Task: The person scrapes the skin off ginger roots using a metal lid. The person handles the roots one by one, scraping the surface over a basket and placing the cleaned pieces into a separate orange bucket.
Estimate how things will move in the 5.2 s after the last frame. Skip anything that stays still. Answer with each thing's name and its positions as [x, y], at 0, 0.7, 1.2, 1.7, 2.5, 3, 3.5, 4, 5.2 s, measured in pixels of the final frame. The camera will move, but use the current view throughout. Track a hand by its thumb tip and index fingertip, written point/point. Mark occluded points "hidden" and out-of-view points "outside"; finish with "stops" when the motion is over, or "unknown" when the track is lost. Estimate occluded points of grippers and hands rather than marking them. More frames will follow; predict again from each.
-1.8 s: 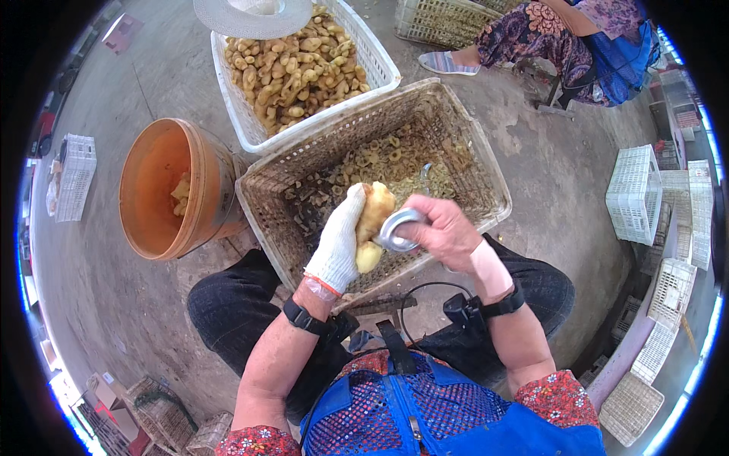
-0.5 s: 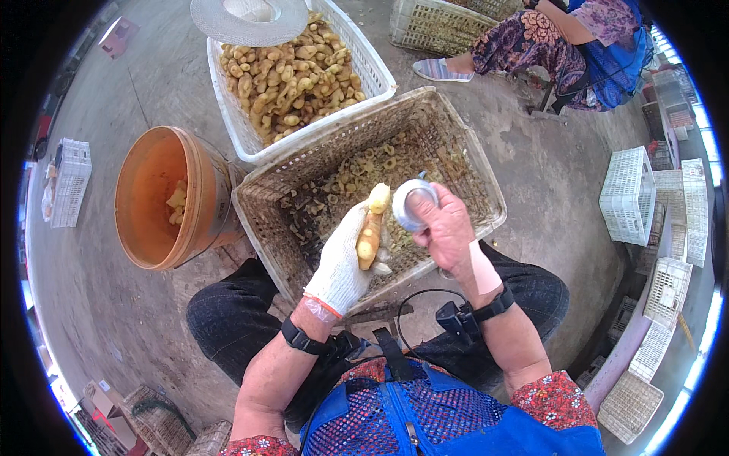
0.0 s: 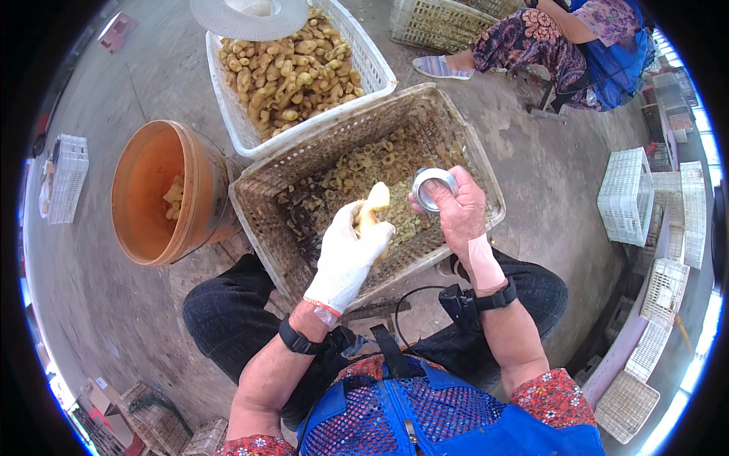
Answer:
knobby ginger root: [371, 212] [379, 226] [383, 240] [373, 233] [369, 238] [366, 239] [372, 238] [353, 233] [332, 222]
round metal lid: [434, 189] [403, 213] [398, 217] [408, 205] [413, 202] [400, 214] [414, 209] [462, 170] [396, 257]
left hand: [388, 229]/[369, 205] [389, 234]/[380, 204] [373, 208]/[380, 203] [361, 210]/[384, 218] [359, 214]/[388, 221] [354, 213]/[385, 227] [368, 222]/[390, 208] [343, 215]/[373, 202] [321, 209]/[322, 183]
right hand: [423, 186]/[424, 187] [397, 204]/[404, 194] [389, 211]/[392, 197] [399, 204]/[399, 185] [409, 198]/[414, 196] [393, 210]/[399, 205] [403, 209]/[407, 202] [460, 158]/[458, 162] [398, 244]/[396, 242]

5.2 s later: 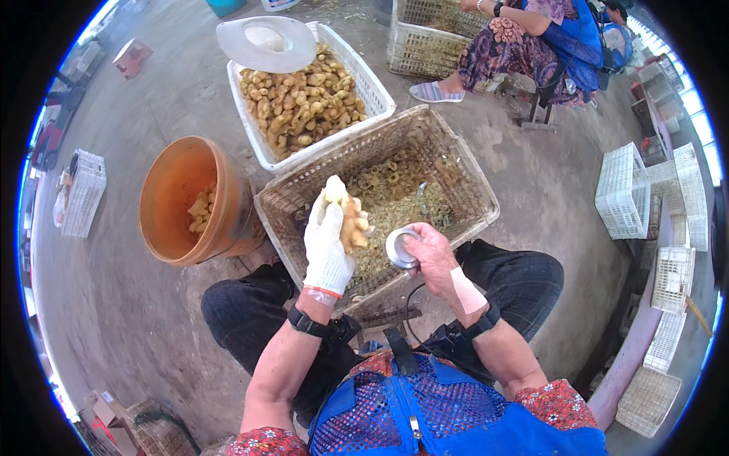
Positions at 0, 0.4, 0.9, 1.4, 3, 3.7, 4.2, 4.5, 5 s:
knobby ginger root: [347, 217] [381, 207] [363, 253] [367, 241] [372, 254] [371, 260] [373, 249] [378, 248] [377, 267]
round metal lid: [403, 247] [399, 238] [385, 252] [376, 255] [392, 237] [386, 243] [402, 234] [398, 229] [386, 250]
left hand: [338, 203]/[338, 186] [370, 232]/[369, 199] [355, 248]/[373, 229] [354, 233]/[368, 231] [359, 237]/[384, 242] [361, 238]/[381, 241] [358, 238]/[377, 241] [366, 242]/[380, 245] [366, 241]/[383, 247]
right hand: [404, 235]/[402, 235] [402, 228]/[399, 222] [391, 248]/[384, 244] [372, 250]/[375, 239] [385, 233]/[390, 230] [383, 238]/[391, 230] [394, 230]/[401, 225] [400, 221]/[408, 215] [380, 249]/[385, 240]

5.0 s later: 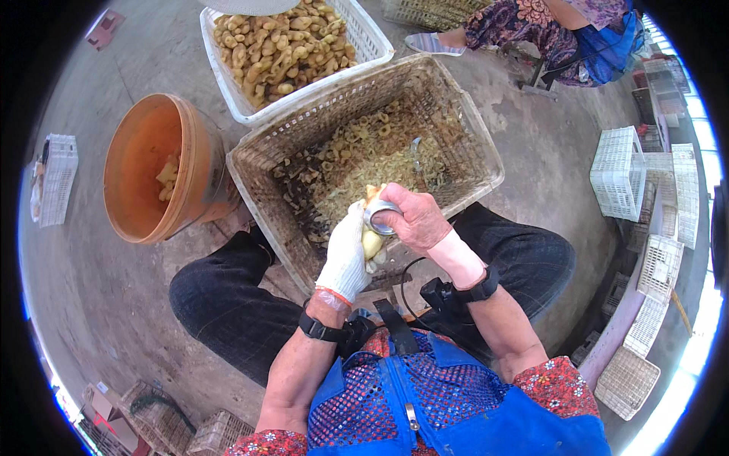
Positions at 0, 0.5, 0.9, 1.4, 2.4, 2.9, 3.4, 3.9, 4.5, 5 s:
knobby ginger root: [371, 235] [375, 217] [379, 225] [372, 210] [374, 229] [372, 210] [369, 211] [372, 221] [375, 227] [383, 209]
round metal lid: [383, 217] [448, 165] [396, 202] [416, 188] [387, 209] [401, 195] [446, 164] [395, 221] [394, 217] [417, 193]
left hand: [358, 204]/[377, 211] [355, 205]/[381, 212] [367, 201]/[383, 209] [358, 196]/[374, 198] [361, 198]/[378, 194] [356, 199]/[366, 192] [354, 194]/[374, 193] [350, 190]/[385, 190] [358, 194]/[384, 198] [410, 245]/[387, 191]
right hand: [375, 215]/[382, 204] [433, 164]/[442, 161] [388, 200]/[398, 188] [412, 185]/[422, 178] [381, 205]/[392, 194] [396, 189]/[406, 183] [430, 161]/[440, 157] [387, 217]/[391, 210] [386, 214]/[384, 200] [405, 193]/[404, 185]

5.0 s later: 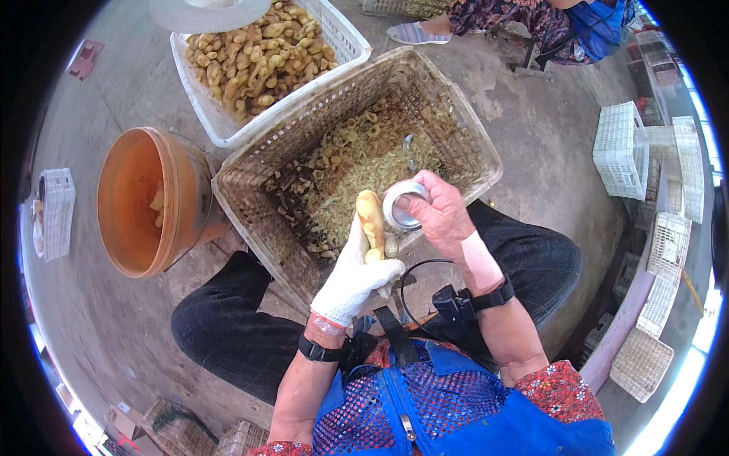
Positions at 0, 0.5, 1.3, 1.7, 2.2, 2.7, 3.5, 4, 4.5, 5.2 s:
knobby ginger root: [371, 225] [373, 231] [370, 224] [367, 211] [361, 199] [357, 185] [352, 168] [368, 169] [357, 182] [359, 212]
round metal lid: [406, 205] [388, 218] [419, 178] [397, 200] [417, 140] [391, 153] [441, 119] [406, 149] [400, 160] [367, 190]
left hand: [402, 262]/[375, 204] [399, 263]/[388, 211] [377, 235]/[386, 215] [340, 203]/[376, 205] [342, 178]/[371, 183] [344, 176]/[370, 182] [362, 181]/[355, 147] [385, 210]/[355, 151] [344, 169]/[351, 155] [334, 167]/[355, 170]
right hand: [392, 207]/[390, 198] [380, 219]/[385, 199] [412, 171]/[418, 170] [383, 207]/[377, 194] [406, 142]/[406, 137] [393, 146]/[397, 142] [421, 120]/[428, 119] [398, 138]/[389, 132] [388, 154]/[385, 149] [359, 190]/[360, 165]

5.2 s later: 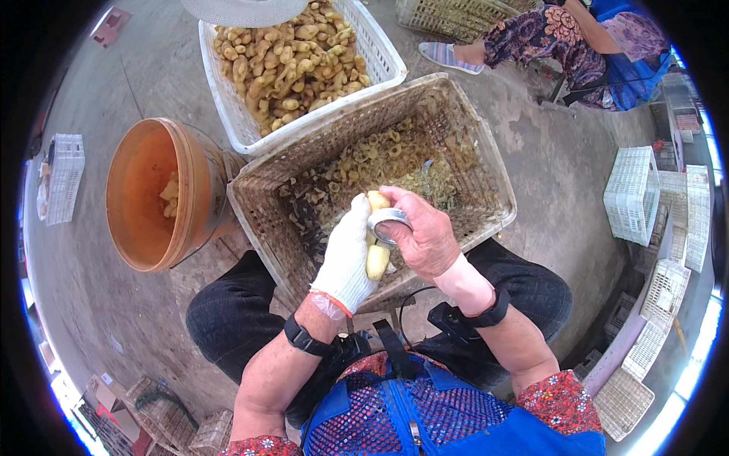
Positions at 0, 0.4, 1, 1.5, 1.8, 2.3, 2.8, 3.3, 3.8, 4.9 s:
knobby ginger root: [376, 243] [367, 234] [372, 242] [365, 245] [366, 238] [376, 226] [385, 222] [377, 224] [378, 226] [384, 236]
round metal lid: [388, 227] [406, 205] [396, 216] [390, 221] [444, 170] [425, 180] [418, 206] [426, 193] [458, 166] [423, 198]
left hand: [358, 195]/[378, 200] [351, 200]/[378, 207] [361, 204]/[382, 211] [353, 207]/[382, 220] [356, 205]/[378, 214] [377, 229]/[382, 202] [403, 237]/[398, 198] [350, 195]/[389, 195] [370, 208]/[389, 200] [403, 242]/[409, 223]
right hand: [381, 225]/[385, 200] [399, 203]/[398, 191] [389, 212]/[394, 204] [388, 211]/[389, 203] [434, 165]/[435, 163] [418, 182]/[423, 169] [408, 206]/[404, 192] [420, 188]/[424, 176] [450, 160]/[451, 158] [424, 191]/[425, 180]

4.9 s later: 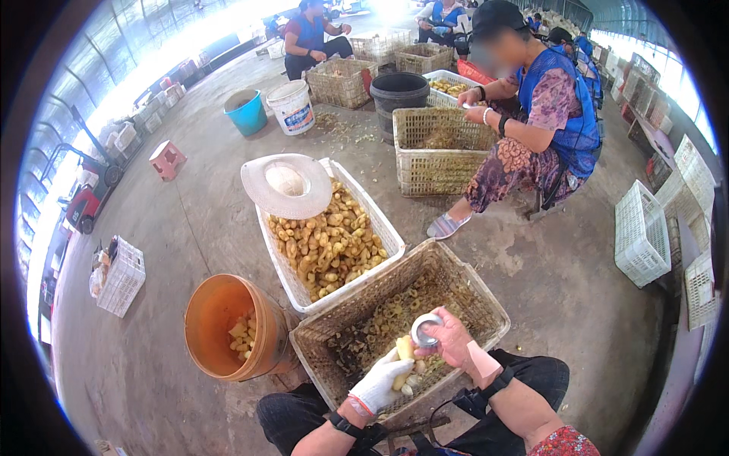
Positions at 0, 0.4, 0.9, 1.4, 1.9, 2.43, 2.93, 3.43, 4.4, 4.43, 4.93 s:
knobby ginger root: [403, 358] [411, 348] [399, 356] [403, 352] [392, 339] [387, 324] [380, 325] [402, 344] [399, 352] stops
round metal lid: [427, 331] [442, 309] [447, 300] [427, 324] [421, 336] [417, 340] [431, 332] [422, 335] [420, 342] [420, 343] [426, 338]
left hand: [415, 359]/[420, 349] [418, 358]/[422, 336] [401, 344]/[416, 340] [400, 337]/[411, 335] [386, 325]/[391, 317] [390, 326]/[385, 314] [366, 316]/[378, 307] [398, 325]/[410, 319] [393, 335]/[407, 345] [393, 336]/[407, 346] [398, 337]/[415, 346]
right hand: [426, 326]/[427, 319] [433, 316]/[432, 306] [441, 301]/[440, 300] [421, 321]/[420, 319] [414, 332]/[412, 329] [412, 337]/[412, 332] [428, 324]/[425, 321] [416, 339]/[416, 329] [414, 344]/[416, 336] [413, 345]/[415, 337] [423, 338]/[425, 333]

